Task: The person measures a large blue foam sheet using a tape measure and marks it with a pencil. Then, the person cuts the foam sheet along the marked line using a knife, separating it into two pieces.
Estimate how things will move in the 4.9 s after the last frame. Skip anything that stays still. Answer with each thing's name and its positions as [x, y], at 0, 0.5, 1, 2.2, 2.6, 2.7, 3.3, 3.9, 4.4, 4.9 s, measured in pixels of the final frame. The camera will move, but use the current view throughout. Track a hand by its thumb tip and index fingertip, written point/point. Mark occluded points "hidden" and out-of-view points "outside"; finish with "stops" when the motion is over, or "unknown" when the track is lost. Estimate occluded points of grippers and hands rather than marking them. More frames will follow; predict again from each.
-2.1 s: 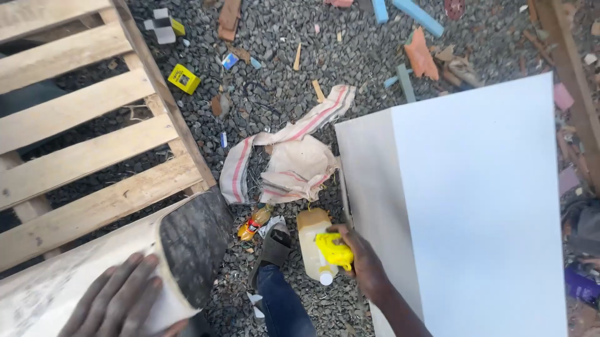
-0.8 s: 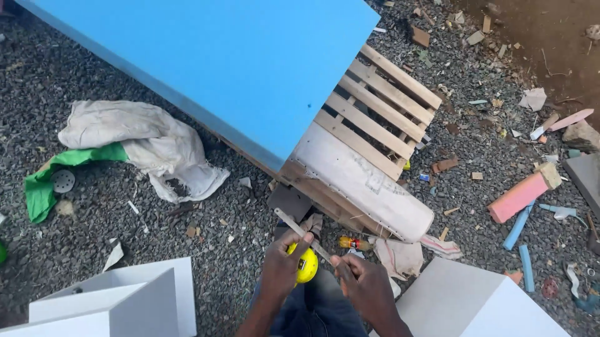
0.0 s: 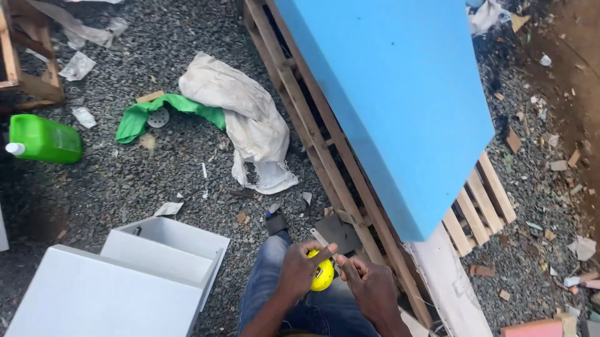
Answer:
yellow tape measure: [320, 271] [271, 182] [259, 6] outside outside outside outside outside outside outside
long thin metal knife blade: [337, 256] [295, 155] outside outside outside outside outside outside outside outside
left hand: [336, 247]/[328, 263] [276, 144]/[283, 168] [269, 1]/[249, 5] outside outside outside outside outside outside outside
right hand: [340, 258]/[342, 281] [291, 149]/[307, 178] outside/[296, 1] outside outside outside outside outside outside outside

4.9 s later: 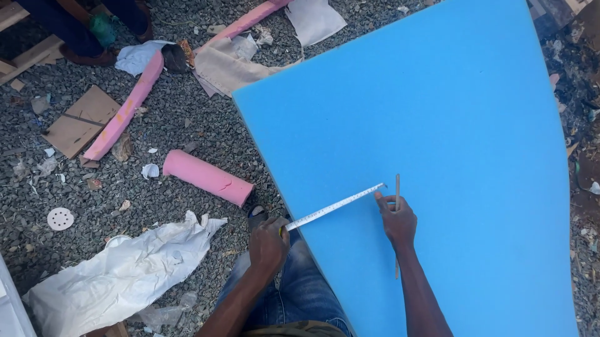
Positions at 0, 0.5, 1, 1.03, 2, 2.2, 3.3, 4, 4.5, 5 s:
yellow tape measure: [281, 230] [284, 225] [289, 224] [289, 224] [297, 211] [293, 213] [299, 202] [296, 190] [283, 152] [284, 116]
long thin metal knife blade: [397, 225] [399, 188] [398, 180] [398, 180] [406, 198] [402, 199] [400, 180] [403, 188] [389, 116] [395, 84]
left hand: [283, 228]/[287, 223] [285, 224]/[292, 218] [292, 223]/[297, 215] [292, 222]/[298, 214] [300, 211]/[305, 204] [295, 213]/[301, 204] [301, 201]/[305, 194] [300, 188]/[305, 185] [290, 151]/[293, 150] [288, 117]/[294, 113]
right hand: [378, 194]/[383, 202] [397, 186]/[396, 178] [392, 177]/[391, 168] [392, 177]/[392, 168] [397, 170]/[398, 170] [388, 172]/[390, 171] [392, 165]/[390, 163] [390, 164]/[388, 160] [380, 106]/[381, 104] [390, 73]/[390, 76]

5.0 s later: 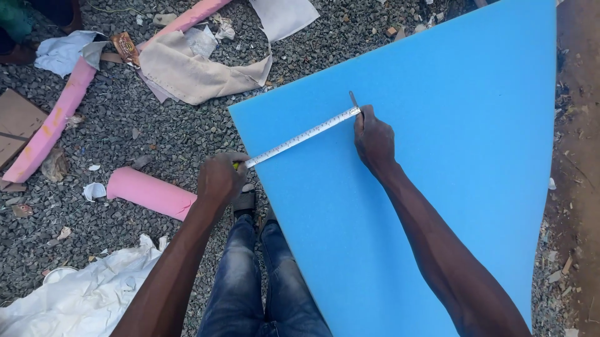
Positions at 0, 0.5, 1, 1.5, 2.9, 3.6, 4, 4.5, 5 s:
yellow tape measure: [237, 166] [223, 134] [244, 181] [281, 253] outside outside outside outside outside
long thin metal knife blade: [366, 127] [349, 97] [358, 132] [390, 202] [417, 284] outside outside outside outside
left hand: [242, 168]/[250, 160] [226, 133]/[231, 127] [248, 182]/[255, 175] [284, 255]/[289, 247] outside outside outside outside outside
right hand: [360, 115]/[360, 118] [343, 87]/[345, 85] [353, 125]/[354, 123] [383, 196]/[382, 192] [411, 282]/[415, 279] outside outside outside outside

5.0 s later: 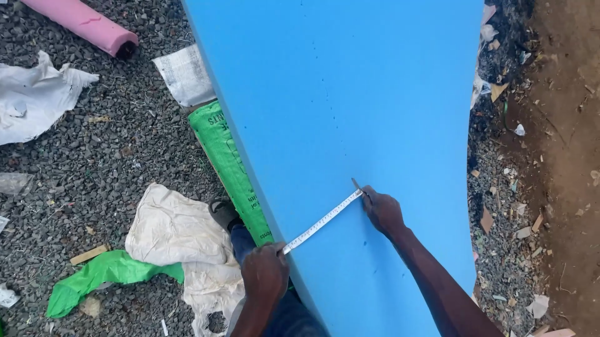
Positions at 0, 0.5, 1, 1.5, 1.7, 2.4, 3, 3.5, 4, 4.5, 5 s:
yellow tape measure: [277, 254] [268, 245] [270, 245] [292, 306] [288, 301] [302, 282] [288, 300] [272, 269] [186, 322] outside outside
long thin metal knife blade: [369, 199] [368, 188] [366, 194] [393, 244] [389, 234] [376, 229] [407, 300] outside outside outside outside
large blue foam sheet: [347, 136] [347, 136] [347, 136] [347, 136] [347, 136] [347, 136] [347, 136] [340, 161] [354, 141] [337, 178] [351, 231]
left hand: [279, 253]/[282, 244] [268, 243]/[274, 234] [272, 246]/[276, 239] [308, 297]/[311, 297] [306, 296]/[306, 294] [304, 283]/[307, 276] [294, 298]/[298, 286] [284, 266]/[289, 267] [202, 311]/[207, 299] outside outside
right hand: [364, 195]/[364, 196] [364, 185]/[362, 184] [361, 187]/[363, 189] [387, 241]/[389, 237] [384, 232]/[385, 227] [373, 227]/[374, 223] [388, 267]/[391, 272] outside outside/[384, 327] outside outside

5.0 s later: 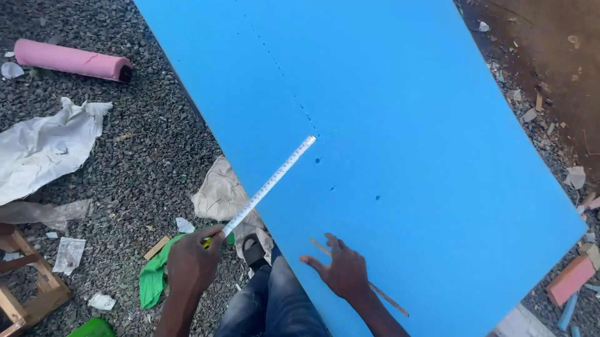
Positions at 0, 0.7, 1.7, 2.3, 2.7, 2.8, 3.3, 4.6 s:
yellow tape measure: [210, 242] [227, 191] [205, 139] [208, 137] [228, 163] [236, 178] [279, 250] outside
long thin metal knife blade: [360, 278] [366, 155] [306, 96] [306, 96] [330, 128] [344, 144] [395, 218] [453, 323]
left hand: [219, 234]/[224, 227] [234, 195]/[238, 192] [208, 139]/[214, 137] [211, 138]/[216, 135] [229, 163]/[234, 162] [237, 176]/[242, 176] [281, 250]/[280, 254] outside
right hand: [307, 255]/[325, 234] [337, 133]/[331, 124] [296, 89]/[288, 76] [296, 92]/[287, 80] [314, 119]/[306, 109] [321, 128]/[313, 119] [361, 193]/[351, 184] [421, 293]/[410, 279]

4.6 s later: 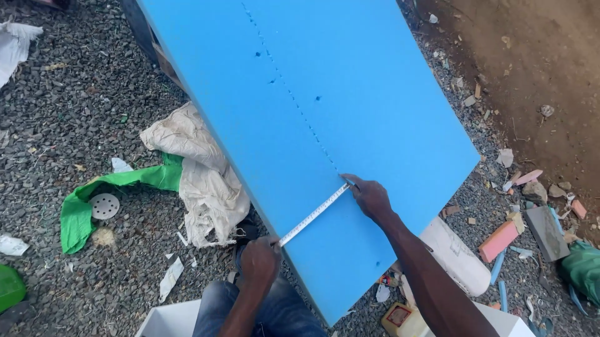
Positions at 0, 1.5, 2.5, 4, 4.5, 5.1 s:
yellow tape measure: [274, 246] [275, 318] [149, 108] hidden hidden hidden
long thin metal knife blade: [380, 209] [364, 300] [223, 87] outside outside outside
left hand: [277, 244]/[271, 242] [286, 280]/[290, 295] [149, 115]/[148, 108] outside outside outside
right hand: [352, 184]/[343, 173] [320, 286]/[314, 266] [214, 88]/[214, 101] outside outside outside

